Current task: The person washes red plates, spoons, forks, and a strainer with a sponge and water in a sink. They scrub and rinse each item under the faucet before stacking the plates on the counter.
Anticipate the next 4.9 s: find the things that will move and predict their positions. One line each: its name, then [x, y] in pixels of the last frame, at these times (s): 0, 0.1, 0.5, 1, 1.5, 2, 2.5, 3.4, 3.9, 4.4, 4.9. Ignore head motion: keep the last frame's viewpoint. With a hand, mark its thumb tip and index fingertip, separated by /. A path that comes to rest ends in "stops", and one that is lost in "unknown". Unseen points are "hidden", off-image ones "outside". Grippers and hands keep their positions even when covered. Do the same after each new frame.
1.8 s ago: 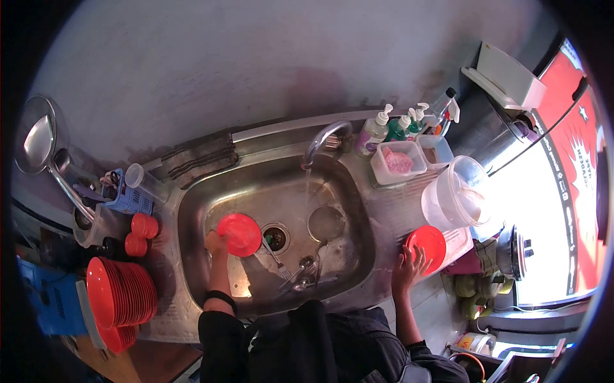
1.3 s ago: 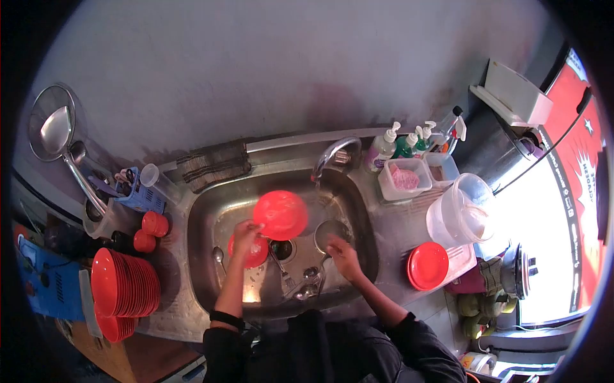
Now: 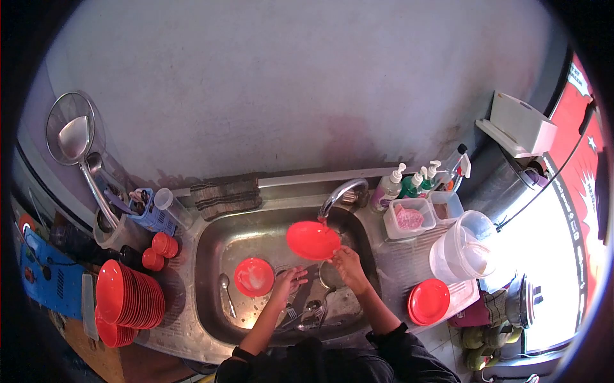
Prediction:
small red plate: [313, 240] [313, 236] [320, 230] [322, 236] [315, 234] [328, 228] [382, 263] [430, 300] stops
small red plate: [253, 277] [253, 277] [253, 277] [253, 277] [255, 275] [255, 274] [278, 250] [347, 236] [338, 239] [322, 234] [319, 235]
left hand: [294, 269]/[301, 268] [293, 268]/[301, 267] [290, 271]/[297, 268] [268, 283]/[271, 282] [247, 288]/[239, 292] [247, 287]/[240, 288] [265, 262]/[262, 258] [320, 239]/[320, 235] [313, 241]/[311, 239] [329, 253]/[329, 240] [294, 234]/[300, 231]
right hand: [335, 250]/[336, 246] [333, 252]/[334, 246] [337, 248]/[342, 237] [340, 250]/[343, 240] [335, 236]/[335, 234] [347, 229]/[346, 227] [406, 263]/[406, 257] [448, 291]/[453, 285] [352, 246]/[355, 235] [333, 239]/[336, 227] [337, 236]/[342, 222]

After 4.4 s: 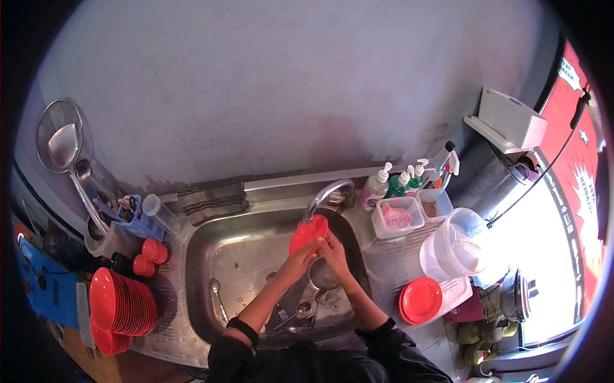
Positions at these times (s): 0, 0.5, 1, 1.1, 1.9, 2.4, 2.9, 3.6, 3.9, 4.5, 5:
small red plate: [308, 237] [306, 238] [308, 246] [306, 247] [414, 273] [424, 299] stops
pink sponge: [396, 217] [396, 217] [396, 217] [396, 217] [396, 217] [396, 217] [396, 217] [393, 217] [404, 208] [301, 275] [313, 292]
small metal mesh strainer: [323, 274] [323, 274] [323, 274] [323, 274] [323, 274] [323, 274] [323, 274] [325, 278] [309, 269] [313, 265] [304, 268]
left hand: [316, 255]/[316, 242] [281, 237]/[288, 234] [284, 242]/[297, 243] [282, 244]/[292, 246] [303, 313]/[304, 305] [305, 315]/[305, 310] [303, 305]/[300, 296] [304, 301]/[301, 296] [305, 295]/[304, 299] [305, 304]/[304, 300] [294, 305]/[291, 306]
right hand: [320, 241]/[322, 229] [324, 238]/[329, 224] [326, 236]/[322, 226] [322, 238]/[318, 228] [425, 283]/[425, 277] [414, 316]/[416, 307] [402, 293]/[414, 280] [393, 224]/[393, 208] [398, 218]/[406, 205] [299, 277]/[304, 266] [306, 288]/[305, 283]

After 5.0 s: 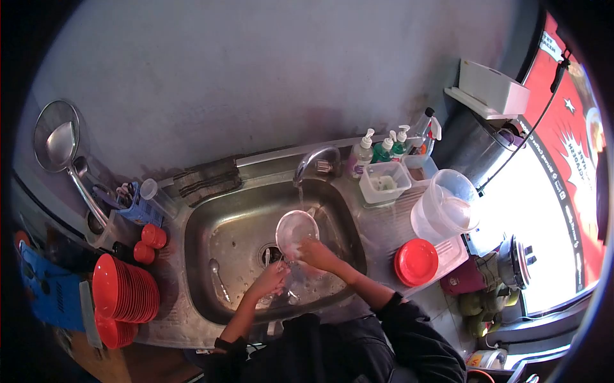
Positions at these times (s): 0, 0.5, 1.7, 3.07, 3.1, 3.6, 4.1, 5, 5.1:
pink sponge: [309, 259] [317, 253] [291, 249] [315, 217] [315, 218] [305, 213] [339, 249] [330, 236] [354, 205]
small metal mesh strainer: [297, 233] [278, 225] [298, 235] [300, 241] [298, 241] [299, 236] [283, 227] [290, 242] [292, 238]
left hand: [291, 271]/[288, 272] [278, 264]/[274, 265] [300, 275]/[293, 266] [296, 284]/[289, 275] [296, 284]/[290, 275] [294, 282]/[289, 270] [277, 270]/[274, 260] stops
right hand: [301, 254]/[300, 249] [313, 265]/[309, 252] [295, 258]/[290, 248] [316, 228]/[314, 219] [316, 230]/[314, 221] [306, 227]/[306, 217] [346, 239]/[334, 239] [329, 244]/[329, 239] [359, 212]/[358, 202]

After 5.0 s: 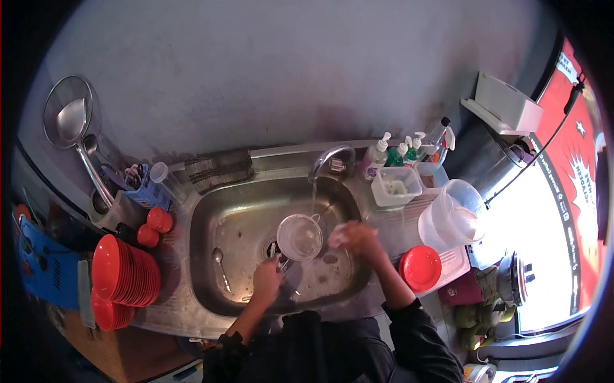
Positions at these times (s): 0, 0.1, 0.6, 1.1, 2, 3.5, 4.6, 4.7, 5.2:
pink sponge: [339, 236] [366, 206] [404, 186] stops
small metal mesh strainer: [299, 237] [301, 233] [306, 214] [318, 216] [318, 209] [317, 198] [298, 200] [297, 207] [295, 207]
left hand: [280, 271]/[279, 256] [284, 269]/[282, 258] [299, 247]/[291, 247] [308, 247]/[302, 245] [296, 237]/[298, 233] [307, 233]/[305, 229] [299, 236]/[298, 236] [298, 238]/[297, 239] [301, 242]/[298, 242]
right hand: [337, 243]/[338, 238] [370, 213]/[370, 204] [381, 185]/[377, 178] [310, 192]/[303, 191] [311, 187]/[310, 184] [332, 180]/[332, 173] [314, 200]/[323, 182] [315, 209]/[319, 194] [296, 245]/[291, 248]

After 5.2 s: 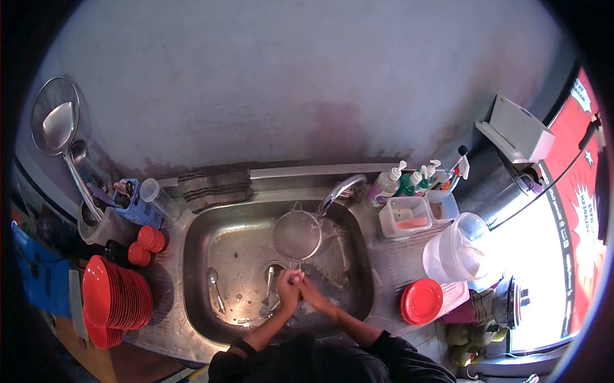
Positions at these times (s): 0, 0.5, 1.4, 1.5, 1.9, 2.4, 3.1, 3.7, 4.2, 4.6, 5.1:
small metal mesh strainer: [297, 236] [301, 237] [304, 220] [299, 231] [295, 233] [307, 244] [305, 237] stops
left hand: [302, 274]/[299, 273] [303, 269]/[298, 268] [307, 261]/[301, 262] [305, 264]/[299, 265] [300, 267]/[296, 269] [300, 278]/[294, 283] [300, 272]/[292, 276] stops
right hand: [297, 276]/[291, 277] [303, 270]/[288, 274] [305, 262]/[297, 263] [300, 265]/[292, 271] [296, 268]/[293, 275] [329, 238]/[318, 238] [325, 234]/[314, 234] [320, 236]/[315, 236] [319, 230]/[316, 229] [322, 225]/[314, 229] [313, 240]/[310, 232]

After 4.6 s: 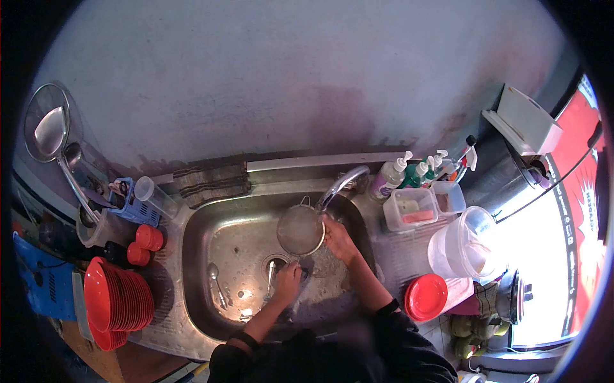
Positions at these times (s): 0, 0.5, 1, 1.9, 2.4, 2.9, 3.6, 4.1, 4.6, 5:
small metal mesh strainer: [301, 230] [302, 232] [304, 230] [304, 236] [305, 233] [303, 235] [309, 236] [309, 238] [312, 236] [313, 236]
right hand: [323, 219]/[315, 224] [314, 236]/[311, 226] [313, 234]/[311, 230] [331, 219]/[316, 235] [321, 235]/[315, 228] [316, 234]/[313, 235] [325, 225]/[322, 219] [326, 226]/[319, 227] [335, 220]/[328, 219] [336, 224]/[330, 219]

